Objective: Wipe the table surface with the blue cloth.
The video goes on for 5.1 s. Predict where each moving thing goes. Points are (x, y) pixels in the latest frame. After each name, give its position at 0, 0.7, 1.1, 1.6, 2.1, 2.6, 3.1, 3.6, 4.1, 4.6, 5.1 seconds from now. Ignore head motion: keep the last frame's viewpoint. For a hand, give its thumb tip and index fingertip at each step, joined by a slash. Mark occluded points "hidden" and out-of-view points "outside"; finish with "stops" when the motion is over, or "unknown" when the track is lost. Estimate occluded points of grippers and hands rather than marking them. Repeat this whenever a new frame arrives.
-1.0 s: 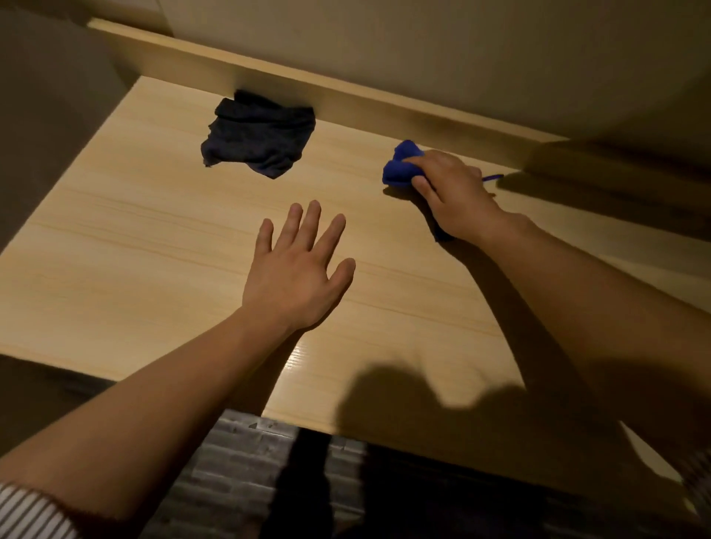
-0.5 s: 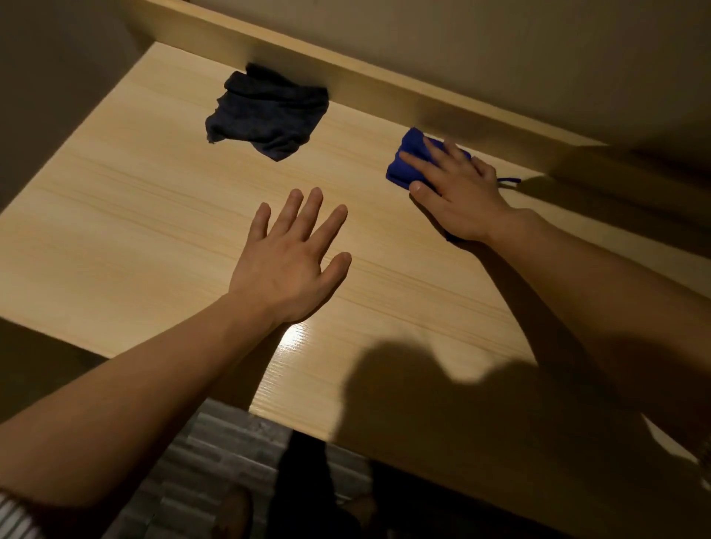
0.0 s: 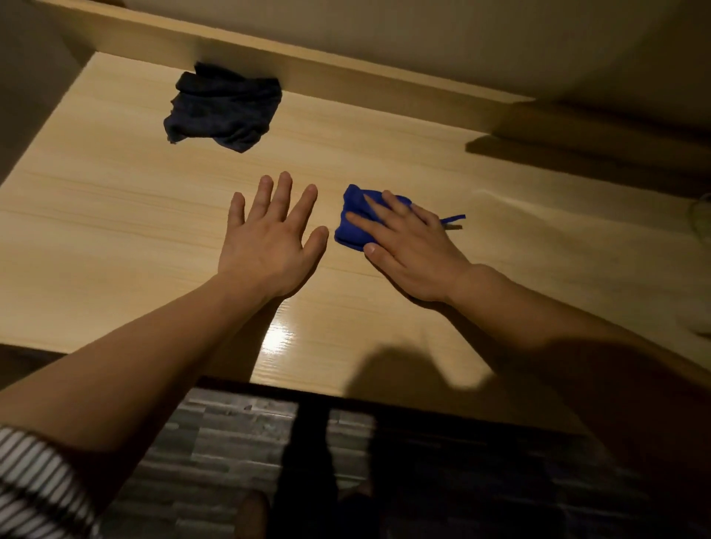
blue cloth: (373, 222) (344, 347) (346, 390) (434, 163) (435, 155) (429, 232) (412, 346) (435, 352) (489, 159) (490, 171) (484, 249)
left hand: (321, 223)/(309, 180) (319, 224)/(310, 184) (367, 222)/(365, 184) (380, 232)/(370, 189) (380, 231)/(370, 187) (382, 230)/(371, 187) (382, 233)/(372, 189) (432, 239)/(422, 194) (428, 239)/(415, 194) stops
right hand: (368, 243)/(353, 211) (340, 372)/(324, 334) (366, 398)/(344, 378) (434, 162)/(419, 158) (422, 170)/(410, 139) (420, 253)/(403, 220) (405, 376)/(387, 332) (445, 368)/(418, 338) (489, 160)/(475, 145) (479, 191)/(467, 159) (475, 273)/(458, 238)

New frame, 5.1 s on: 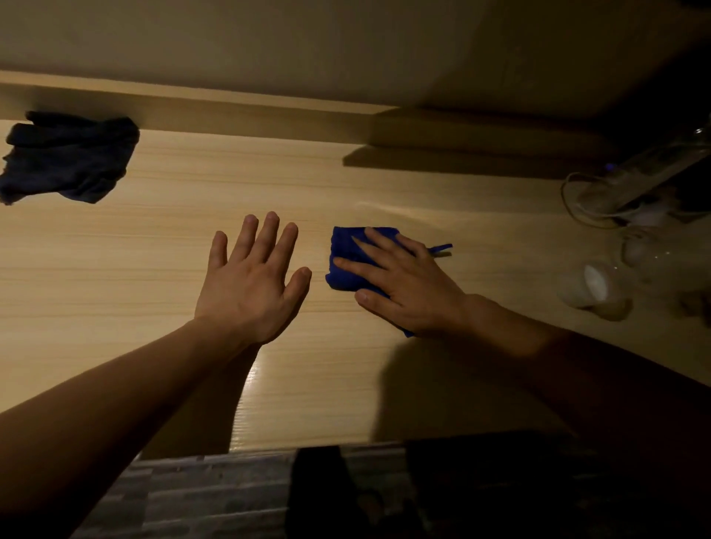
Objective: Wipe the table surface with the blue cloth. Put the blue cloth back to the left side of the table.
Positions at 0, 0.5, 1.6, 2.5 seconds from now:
blue cloth: (364, 263) (346, 414) outside outside
left hand: (304, 263)/(290, 220) (300, 289)/(291, 251) unknown
right hand: (358, 290)/(340, 256) (347, 445)/(323, 406) outside outside

